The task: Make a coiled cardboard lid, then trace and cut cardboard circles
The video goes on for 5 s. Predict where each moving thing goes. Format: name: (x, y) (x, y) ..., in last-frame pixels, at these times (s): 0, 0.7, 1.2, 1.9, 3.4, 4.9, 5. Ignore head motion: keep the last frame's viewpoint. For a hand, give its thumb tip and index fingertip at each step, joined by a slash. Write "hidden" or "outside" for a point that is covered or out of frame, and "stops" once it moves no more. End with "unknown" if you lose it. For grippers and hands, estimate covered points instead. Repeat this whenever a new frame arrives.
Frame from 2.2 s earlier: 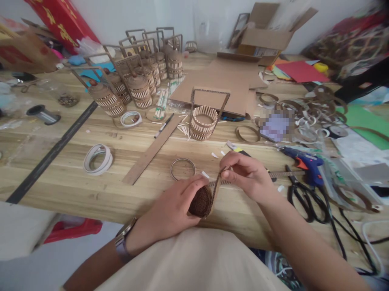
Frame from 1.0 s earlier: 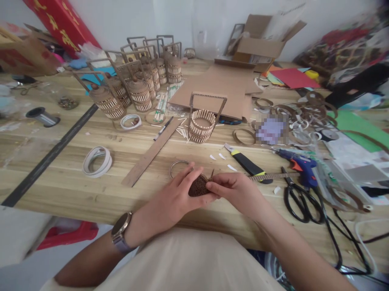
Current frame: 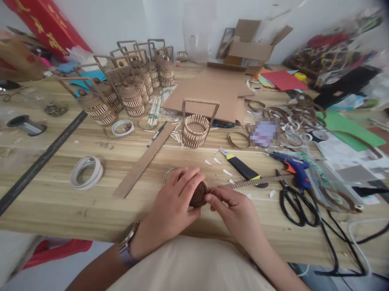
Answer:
coiled cardboard disc: (198, 194) (199, 124) (197, 121) (192, 186) (199, 192) (176, 198) (170, 199)
blue hot glue gun: (294, 165) (294, 165) (294, 165) (294, 165) (346, 166) (243, 174) (232, 167)
left hand: (194, 197)/(205, 176) (186, 186)/(186, 163) (187, 192)/(195, 176) (194, 195)/(196, 166) (202, 202)/(206, 176) (184, 209)/(187, 182) (176, 210)/(179, 182)
right hand: (205, 193)/(211, 209) (206, 125)/(210, 135) (202, 122)/(206, 129) (196, 190)/(203, 201) (304, 169)/(311, 178) (227, 181)/(230, 181) (227, 175)/(228, 175)

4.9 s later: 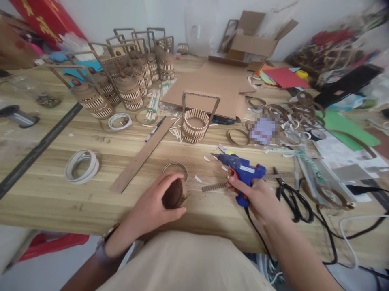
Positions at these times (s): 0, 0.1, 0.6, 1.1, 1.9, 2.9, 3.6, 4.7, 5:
coiled cardboard disc: (174, 194) (168, 195) (166, 200) (175, 207) (179, 205) (177, 194) (179, 191) (185, 194) (185, 193)
blue hot glue gun: (243, 171) (232, 163) (223, 159) stops
thin, nearly empty tape roll: (175, 173) (175, 173) (175, 173) (178, 170) (180, 170) (166, 161) (175, 178) stops
small piece of white tape: hidden hidden hidden hidden hidden (218, 166) (195, 192) (199, 201) (201, 199)
left hand: (182, 205)/(185, 178) (174, 205)/(178, 178) (170, 213)/(175, 182) (171, 231)/(187, 190) (179, 226)/(190, 189) (182, 215)/(185, 180) (189, 210)/(183, 171) (193, 215)/(190, 171) (195, 216)/(190, 170)
right hand: (225, 177)/(228, 178) (226, 172)/(227, 172) (193, 188)/(184, 180) (193, 174)/(187, 176) (205, 172)/(196, 167) (217, 164)/(218, 167) (197, 197)/(205, 168) (204, 192)/(203, 194) (208, 193)/(207, 196)

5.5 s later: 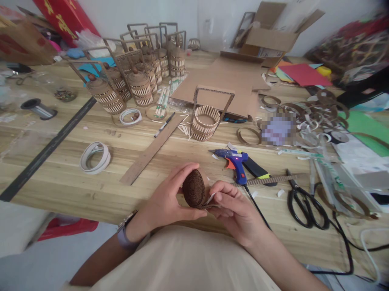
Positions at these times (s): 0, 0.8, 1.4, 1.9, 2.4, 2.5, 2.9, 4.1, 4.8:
coiled cardboard disc: (195, 189) (198, 191) (200, 198) (202, 200) (200, 197) (199, 196) (195, 188) (193, 180) (195, 182)
small piece of white tape: (211, 198) (211, 201) (215, 205) (215, 207) (212, 206) (211, 203) (208, 193) stops
left hand: (207, 216)/(201, 167) (210, 220)/(205, 169) (210, 223)/(211, 178) (209, 224)/(211, 177) (210, 223)/(206, 175) (207, 220)/(206, 174) (201, 208)/(199, 167) (196, 190)/(193, 159) (199, 191)/(194, 161)
right hand: (215, 195)/(213, 195) (211, 198)/(210, 196) (209, 207)/(206, 181) (206, 220)/(203, 181) (202, 225)/(197, 173) (203, 222)/(200, 173) (216, 193)/(215, 199) (212, 189)/(206, 194) (214, 189)/(208, 195)

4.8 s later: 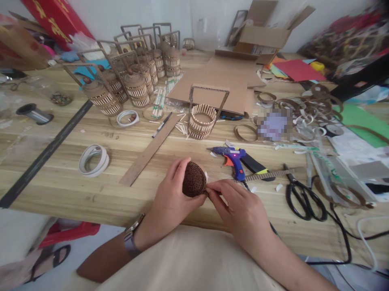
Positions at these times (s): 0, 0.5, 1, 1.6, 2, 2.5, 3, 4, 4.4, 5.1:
coiled cardboard disc: (194, 179) (194, 181) (194, 180) (195, 179) (190, 184) (186, 186) (187, 185) (188, 187) (190, 188) (190, 192)
blue hot glue gun: (232, 156) (232, 156) (232, 156) (232, 156) (232, 156) (232, 156) (232, 156) (233, 156) (267, 149) (255, 196)
small piece of white tape: (205, 188) (206, 191) (205, 190) (207, 187) (213, 163) hidden hidden hidden hidden hidden
left hand: (198, 188)/(192, 159) (199, 191)/(192, 161) (196, 188)/(192, 160) (197, 187)/(192, 158) (195, 198)/(191, 165) (195, 203)/(189, 167) (196, 202)/(191, 166) (200, 201)/(193, 167) (202, 205)/(195, 167) (196, 208)/(200, 169)
right hand: (212, 185)/(207, 192) (212, 187)/(207, 194) (212, 187)/(208, 196) (216, 189)/(212, 196) (223, 169)/(220, 173) (211, 169)/(202, 173) (202, 204)/(208, 195) (231, 163)/(239, 168) (247, 163)/(254, 167) (252, 210)/(241, 215)

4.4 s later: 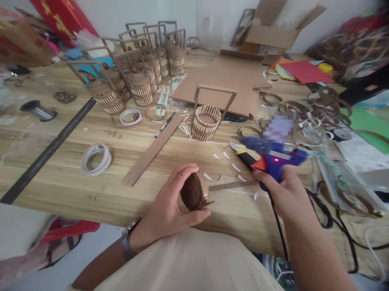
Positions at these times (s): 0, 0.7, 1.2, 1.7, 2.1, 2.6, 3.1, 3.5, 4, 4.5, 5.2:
coiled cardboard disc: (194, 192) (194, 195) (194, 201) (194, 202) (195, 204) (196, 208) (195, 209) (194, 209) (193, 209) (192, 208) (191, 206)
blue hot glue gun: (274, 154) (261, 202) (261, 208) (263, 212) (265, 214) (267, 220) (269, 223) (269, 227) (268, 227) (271, 232) (275, 241)
left hand: (205, 209)/(200, 170) (199, 211)/(205, 173) (209, 217)/(209, 177) (210, 217)/(211, 179) (210, 221)/(211, 181) (212, 227)/(214, 184) (211, 226)/(212, 185) (210, 226)/(212, 185) (213, 231)/(211, 185) (213, 229)/(210, 183) (210, 223)/(206, 182)
right hand: (252, 167)/(259, 171) (258, 217)/(245, 221) (256, 226)/(245, 226) (257, 227)/(254, 231) (258, 232)/(258, 234) (265, 243)/(263, 243) (261, 247)/(266, 245) (263, 254)/(257, 243) (263, 259)/(258, 242) (263, 260)/(259, 239) (257, 262)/(260, 244)

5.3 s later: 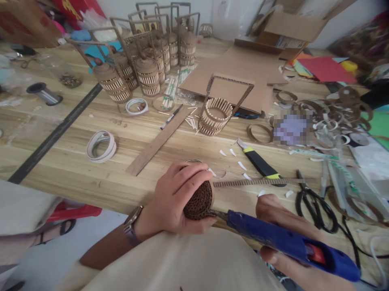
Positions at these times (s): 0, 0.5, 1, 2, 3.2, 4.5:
coiled cardboard disc: (198, 200) (198, 199) (197, 199) (198, 201) (198, 204) (189, 190)
left hand: (218, 218)/(216, 176) (217, 217)/(216, 175) (218, 217)/(215, 175) (218, 219)/(216, 176) (219, 229)/(219, 179) (198, 201)/(208, 171)
right hand: (267, 261)/(269, 244) (266, 263)/(268, 243) (266, 260)/(264, 245) (270, 263)/(262, 242) (275, 266)/(264, 241) unknown

